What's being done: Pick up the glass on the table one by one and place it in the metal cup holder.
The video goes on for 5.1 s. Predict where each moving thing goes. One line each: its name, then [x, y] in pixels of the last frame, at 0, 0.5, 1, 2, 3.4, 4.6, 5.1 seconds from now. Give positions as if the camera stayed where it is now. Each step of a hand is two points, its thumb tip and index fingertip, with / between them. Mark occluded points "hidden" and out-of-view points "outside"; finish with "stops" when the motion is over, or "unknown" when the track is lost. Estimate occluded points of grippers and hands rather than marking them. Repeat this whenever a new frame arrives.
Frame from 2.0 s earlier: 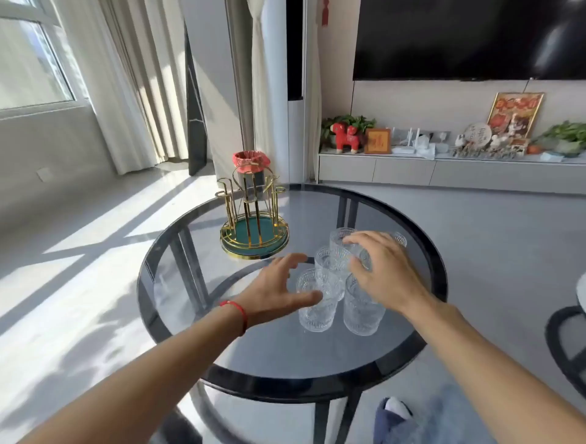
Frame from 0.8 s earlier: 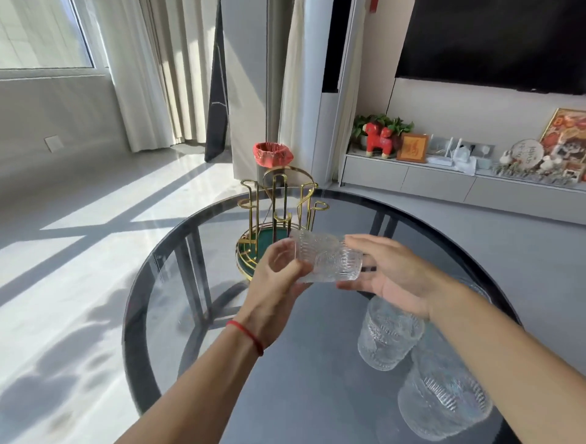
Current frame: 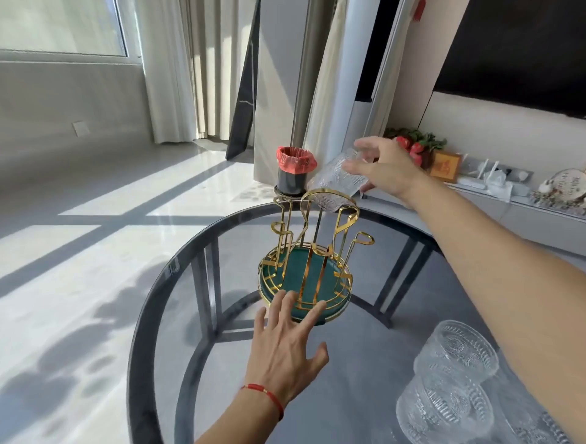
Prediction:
ribbed clear glass: [337, 180] [315, 216] stops
ribbed clear glass: hidden hidden hidden outside [413, 210] [344, 229] [346, 233]
left hand: [327, 343]/[320, 300] [327, 342]/[322, 298] [325, 340]/[318, 297] outside [322, 337]/[310, 294] [322, 335]/[310, 294] [322, 342]/[312, 306]
right hand: [343, 165]/[356, 143] [314, 212]/[306, 186] [351, 187]/[340, 179] outside [424, 191]/[442, 188] [350, 233]/[346, 196] [459, 339]/[440, 324]

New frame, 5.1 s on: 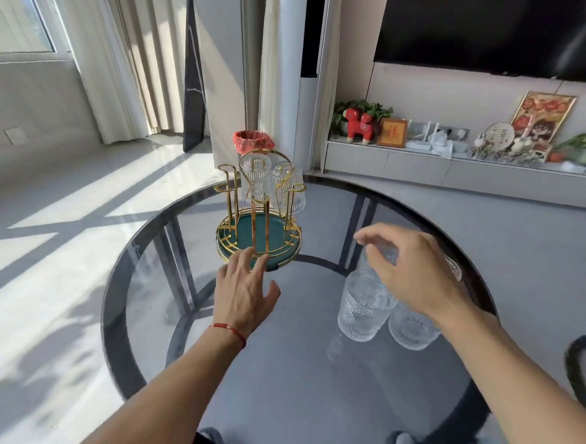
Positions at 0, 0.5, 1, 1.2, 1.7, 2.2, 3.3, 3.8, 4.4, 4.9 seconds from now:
ribbed clear glass: [365, 306] [368, 305] [337, 300] [310, 284] [308, 255] [234, 129] [224, 187] stops
ribbed clear glass: [415, 322] [415, 322] [415, 322] [415, 322] [415, 322] [415, 322] [415, 322] [415, 322] [421, 313] [355, 310]
left hand: [277, 282]/[266, 255] [382, 330]/[350, 262] [353, 313]/[321, 270] [320, 291]/[291, 262] [284, 274]/[279, 246] [276, 287]/[259, 250] [274, 285]/[259, 248] [282, 287]/[273, 241] [354, 324]/[347, 281] [378, 327]/[351, 291]
right hand: [370, 247]/[356, 239] [436, 301]/[422, 303] [391, 311]/[380, 308] [340, 303]/[339, 281] [318, 257]/[333, 232] [231, 112]/[254, 90] [216, 180]/[220, 155] [344, 301]/[334, 282] [402, 312]/[443, 296] [332, 336]/[370, 279]

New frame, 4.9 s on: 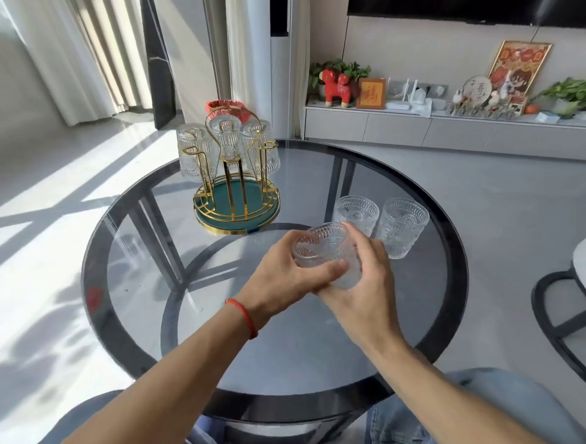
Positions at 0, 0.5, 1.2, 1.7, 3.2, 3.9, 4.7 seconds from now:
ribbed clear glass: [327, 254] [295, 218] [247, 116] [191, 152] [200, 173] stops
ribbed clear glass: [355, 217] [355, 217] [355, 217] hidden [358, 225] [313, 228] [265, 142]
left hand: [346, 264]/[323, 238] [279, 214]/[281, 214] [259, 244]/[243, 214] [256, 244]/[242, 214] [374, 230]/[343, 196] [293, 234]/[288, 214] [267, 251]/[257, 228]
right hand: [306, 280]/[340, 224] [311, 214]/[313, 206] [238, 95]/[262, 71] [172, 137]/[192, 109] [393, 242]/[389, 252] [329, 213]/[324, 216] [263, 130]/[282, 104]

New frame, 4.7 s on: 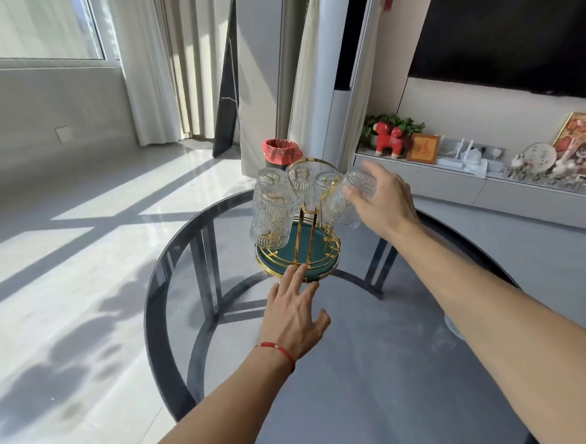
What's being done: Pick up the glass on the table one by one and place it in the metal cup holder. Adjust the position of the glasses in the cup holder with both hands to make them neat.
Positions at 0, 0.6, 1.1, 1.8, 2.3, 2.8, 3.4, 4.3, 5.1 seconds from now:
ribbed clear glass: [348, 199] [339, 219] [350, 229] stops
ribbed clear glass: [455, 326] [455, 326] [478, 308] [387, 308] [375, 272] [325, 200] [308, 228] [360, 276] [360, 276]
gold cup holder with green base: [300, 230] [300, 230] [300, 230] [300, 230] [300, 230] [300, 230] [300, 230] [306, 240] [333, 268]
left hand: [326, 307]/[315, 279] [325, 308]/[316, 286] [332, 313]/[334, 288] [416, 320]/[381, 273] [334, 262]/[343, 261] [319, 309]/[316, 273] [317, 308]/[314, 275] [314, 293]/[316, 291] [368, 188]/[356, 198]
right hand: [345, 186]/[364, 162] [332, 213]/[354, 185] [467, 294]/[521, 267] [377, 349]/[383, 283] [390, 272]/[399, 246] [318, 193]/[331, 157] [297, 212]/[300, 190] [341, 181]/[333, 182] [400, 234]/[380, 217]

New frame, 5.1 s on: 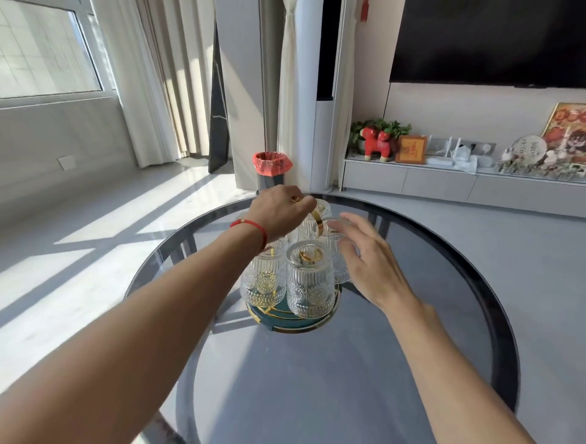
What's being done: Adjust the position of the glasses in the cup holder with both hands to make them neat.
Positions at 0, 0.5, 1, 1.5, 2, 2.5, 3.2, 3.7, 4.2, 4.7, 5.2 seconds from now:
ribbed clear glass: [337, 252] [343, 250] [342, 250] [344, 251] [345, 251] [329, 269] stops
left hand: [311, 196]/[305, 206] [312, 194]/[300, 205] [312, 193]/[300, 203] [311, 195]/[298, 207] [312, 195]/[299, 208] [312, 196]/[299, 208] [309, 198]/[301, 208] [310, 200]/[304, 207] [270, 266]/[276, 246] [256, 277]/[264, 250] [257, 280]/[263, 251]
right hand: [344, 237]/[328, 222] [336, 250]/[346, 221] [338, 251]/[353, 217] [358, 249]/[358, 234] [349, 247]/[346, 219] [312, 271]/[308, 252] [317, 285]/[311, 258] [319, 284]/[314, 255] [304, 202]/[292, 186] [306, 206]/[288, 189] [306, 206]/[290, 189]

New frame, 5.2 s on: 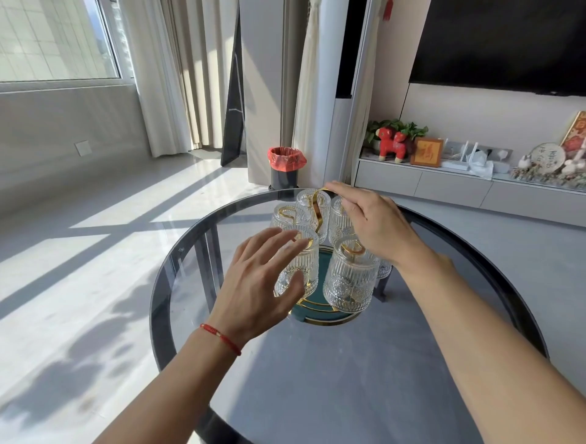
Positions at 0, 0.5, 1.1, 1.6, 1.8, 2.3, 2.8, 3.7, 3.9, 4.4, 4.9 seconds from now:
left hand: [299, 270]/[304, 241] [282, 206]/[293, 207] [271, 211]/[281, 212] [278, 215]/[287, 208] [279, 210]/[287, 212] [298, 186]/[308, 191] [308, 183]/[306, 191] [307, 177]/[313, 187] [313, 170]/[324, 177] [330, 182]/[331, 183] [330, 182]/[330, 184]
right hand: [346, 199]/[329, 182] [351, 203]/[337, 175] [352, 213]/[334, 186] [350, 214]/[329, 188] [351, 214]/[329, 188] [355, 212]/[332, 188] [368, 202]/[350, 177] [368, 221]/[355, 195] [384, 202]/[361, 189] [386, 199]/[348, 198] [388, 199]/[351, 198]

